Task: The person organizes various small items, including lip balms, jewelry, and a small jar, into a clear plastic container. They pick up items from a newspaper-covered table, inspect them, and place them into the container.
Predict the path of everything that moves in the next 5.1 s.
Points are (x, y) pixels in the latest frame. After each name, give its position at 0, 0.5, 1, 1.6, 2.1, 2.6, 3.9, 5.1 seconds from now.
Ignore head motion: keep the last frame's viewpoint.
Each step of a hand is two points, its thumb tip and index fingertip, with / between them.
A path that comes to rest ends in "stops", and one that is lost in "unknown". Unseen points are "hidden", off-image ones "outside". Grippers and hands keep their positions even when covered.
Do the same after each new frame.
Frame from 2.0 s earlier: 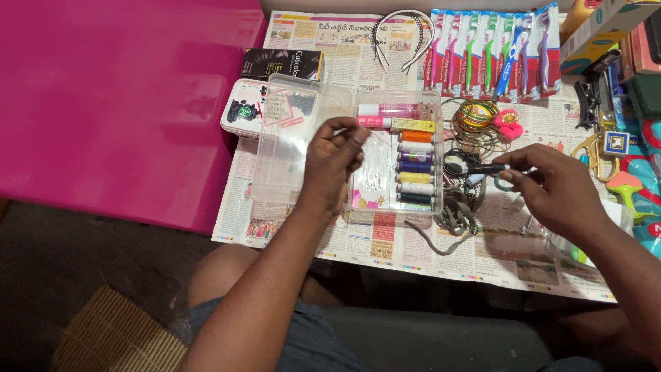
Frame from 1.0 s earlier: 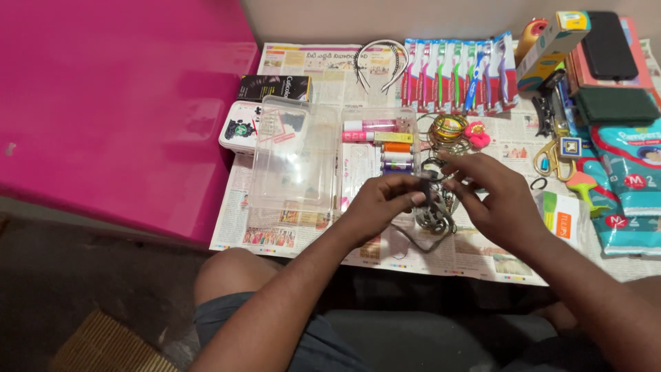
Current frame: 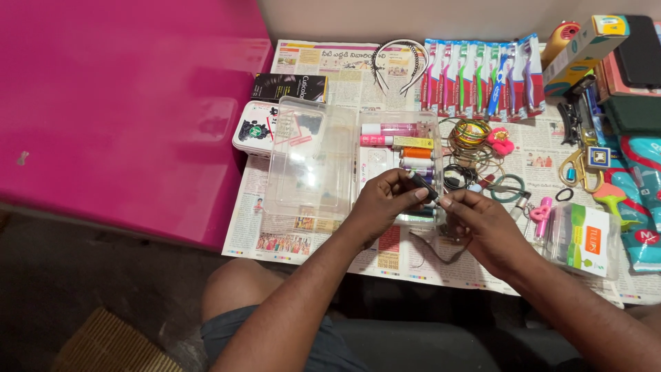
black thread spool: (423, 186) (422, 184) (398, 166) (412, 171) (412, 173) (414, 176) (420, 181) (425, 183)
left hand: (422, 193)/(421, 188) (422, 191)/(421, 185) (400, 170)/(398, 165) (411, 175)/(412, 171) (413, 179)/(414, 174) (416, 182)/(417, 175) (421, 186)/(421, 180) (425, 190)/(424, 184)
right hand: (447, 201)/(443, 206) (447, 201)/(447, 204) (451, 198)/(450, 200) (455, 200)/(457, 203) (451, 202)/(454, 206) (453, 201)/(452, 206) (441, 205)/(441, 211) (445, 211)/(444, 206)

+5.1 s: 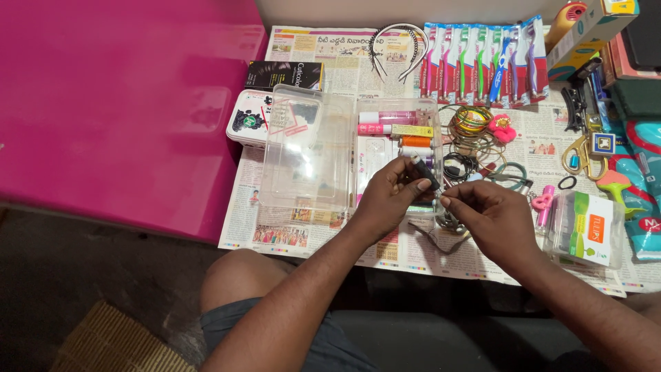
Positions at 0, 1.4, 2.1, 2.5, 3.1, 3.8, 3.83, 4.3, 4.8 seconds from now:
black thread spool: (426, 175) (455, 198) (542, 153) (546, 152) (545, 152) stops
left hand: (426, 182)/(425, 175) (448, 206)/(460, 197) (439, 198)/(436, 182) (439, 200)/(434, 186) (438, 202)/(431, 191) stops
right hand: (447, 203)/(446, 198) (468, 195)/(458, 184) (553, 148)/(561, 148) (562, 150)/(568, 145) (558, 148)/(562, 144) (565, 154)/(559, 147) (565, 153)/(559, 147) (562, 153)/(559, 149) (559, 154)/(557, 149)

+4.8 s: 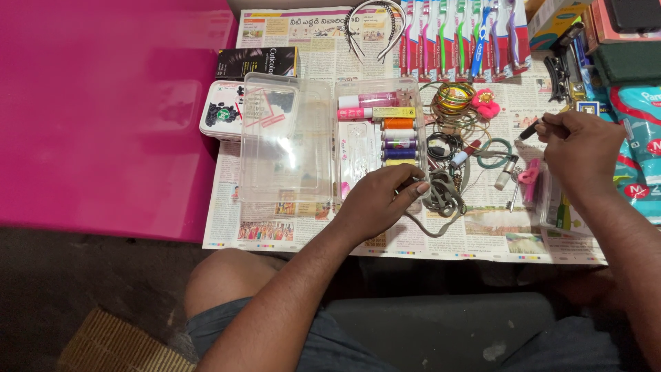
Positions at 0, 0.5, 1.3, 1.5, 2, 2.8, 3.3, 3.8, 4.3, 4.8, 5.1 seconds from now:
black thread spool: (529, 130) (528, 131) (526, 132) (526, 134) (458, 169) (436, 170) (449, 171) (441, 186) (444, 174) (448, 190) (442, 187)
left hand: (427, 186)/(420, 180) (427, 185)/(420, 180) (428, 187)/(421, 180) (429, 188)/(423, 178) (438, 181)/(445, 172) (423, 178)/(428, 174) (426, 181)/(436, 178) (429, 194)/(430, 183) (425, 180)/(431, 178) (430, 197)/(432, 190) (421, 187)/(430, 186)
right hand: (548, 129)/(546, 124) (541, 128)/(543, 125) (538, 131)/(540, 128) (539, 130)/(543, 122) (482, 166)/(473, 157) (455, 189)/(451, 194) (464, 178)/(460, 181) (456, 189)/(463, 183) (455, 192)/(452, 197) (458, 180)/(463, 172) (456, 184)/(449, 190)

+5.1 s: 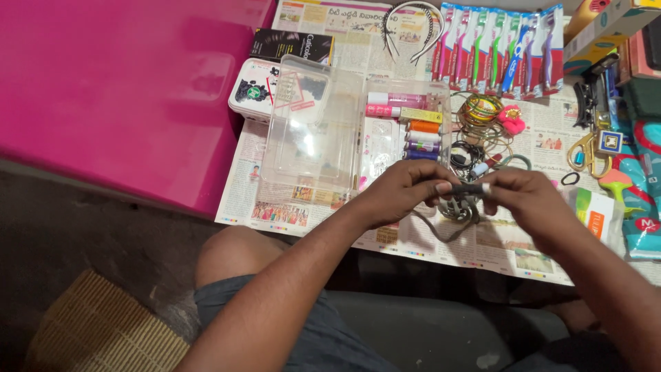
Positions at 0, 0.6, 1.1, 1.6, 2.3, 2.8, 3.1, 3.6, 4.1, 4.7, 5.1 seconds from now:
black thread spool: (468, 190) (468, 199) (460, 169) (460, 182) (446, 182) (423, 188) (421, 190) (427, 192) stops
grey cord bundle: (456, 212) (456, 212) (456, 212) (456, 212) (456, 212) (456, 212) (456, 212) (456, 212) (456, 212) (456, 212) (476, 199)
left hand: (449, 187)/(457, 187) (451, 196)/(457, 189) (444, 169)/(446, 168) (448, 187)/(447, 176) (440, 182)/(445, 170) (407, 177)/(414, 172) (400, 186)/(407, 178) (406, 187)/(408, 183) (407, 188)/(411, 180) (411, 187)/(410, 186) (416, 181)/(412, 184)
right hand: (481, 190)/(472, 194) (485, 188)/(486, 187) (462, 186)/(457, 191) (469, 183)/(475, 180) (460, 188)/(451, 176) (440, 196)/(436, 183) (435, 195)/(432, 181) (499, 160)/(498, 146) (516, 160)/(514, 149) (489, 180)/(483, 163) (475, 186)/(477, 169)

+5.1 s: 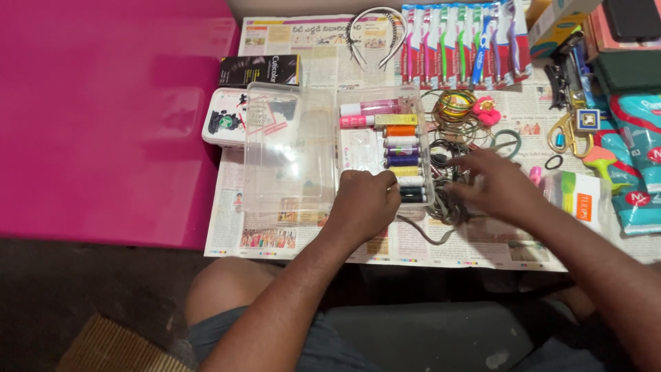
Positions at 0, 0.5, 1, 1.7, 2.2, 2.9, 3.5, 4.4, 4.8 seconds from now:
grey cord bundle: (448, 205) (509, 224) (503, 231) stops
lip gloss with pale blue cap: (480, 163) (500, 161) stops
slim maroon and gold cosmetic stick: hidden (438, 178) (438, 178) (443, 167) (461, 163) (480, 145) (493, 143) (390, 188) (393, 195)
left hand: (395, 188)/(392, 192) (398, 179)/(391, 180) (392, 170)/(389, 161) (390, 175)/(388, 166) (388, 175)/(385, 167) (389, 178)/(386, 170) (387, 178)/(384, 172) (371, 152)/(371, 160) (368, 151)/(368, 166)
right hand: (456, 185)/(456, 167) (512, 202)/(512, 187) (465, 189)/(471, 161) (464, 194)/(459, 173) (477, 167)/(473, 149) (494, 153)/(492, 135) (493, 144)/(500, 124) (401, 199)/(379, 183) (411, 203)/(376, 201)

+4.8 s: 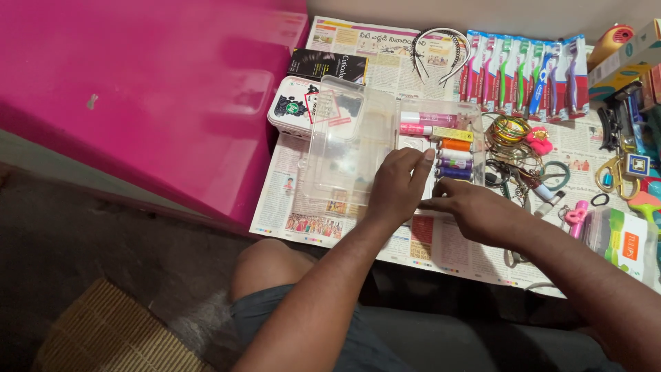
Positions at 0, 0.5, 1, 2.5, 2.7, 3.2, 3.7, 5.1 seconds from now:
bunch of thin metal bangles: (509, 154) (509, 154) (509, 154) (455, 178) (418, 199) (416, 194) (420, 198) (424, 195)
left hand: (430, 153)/(423, 168) (440, 166)/(429, 174) (442, 163)/(429, 168) (412, 133)/(413, 140) (408, 132)/(412, 138) (414, 133)/(415, 144) (425, 158)/(420, 153) (426, 157)/(423, 153)
right hand: (456, 212)/(420, 205) (455, 232)/(438, 199) (518, 202)/(519, 176) (461, 174)/(465, 160) (422, 198)/(420, 187) (419, 186)/(412, 179) (431, 178)/(431, 174) (524, 144)/(530, 136)

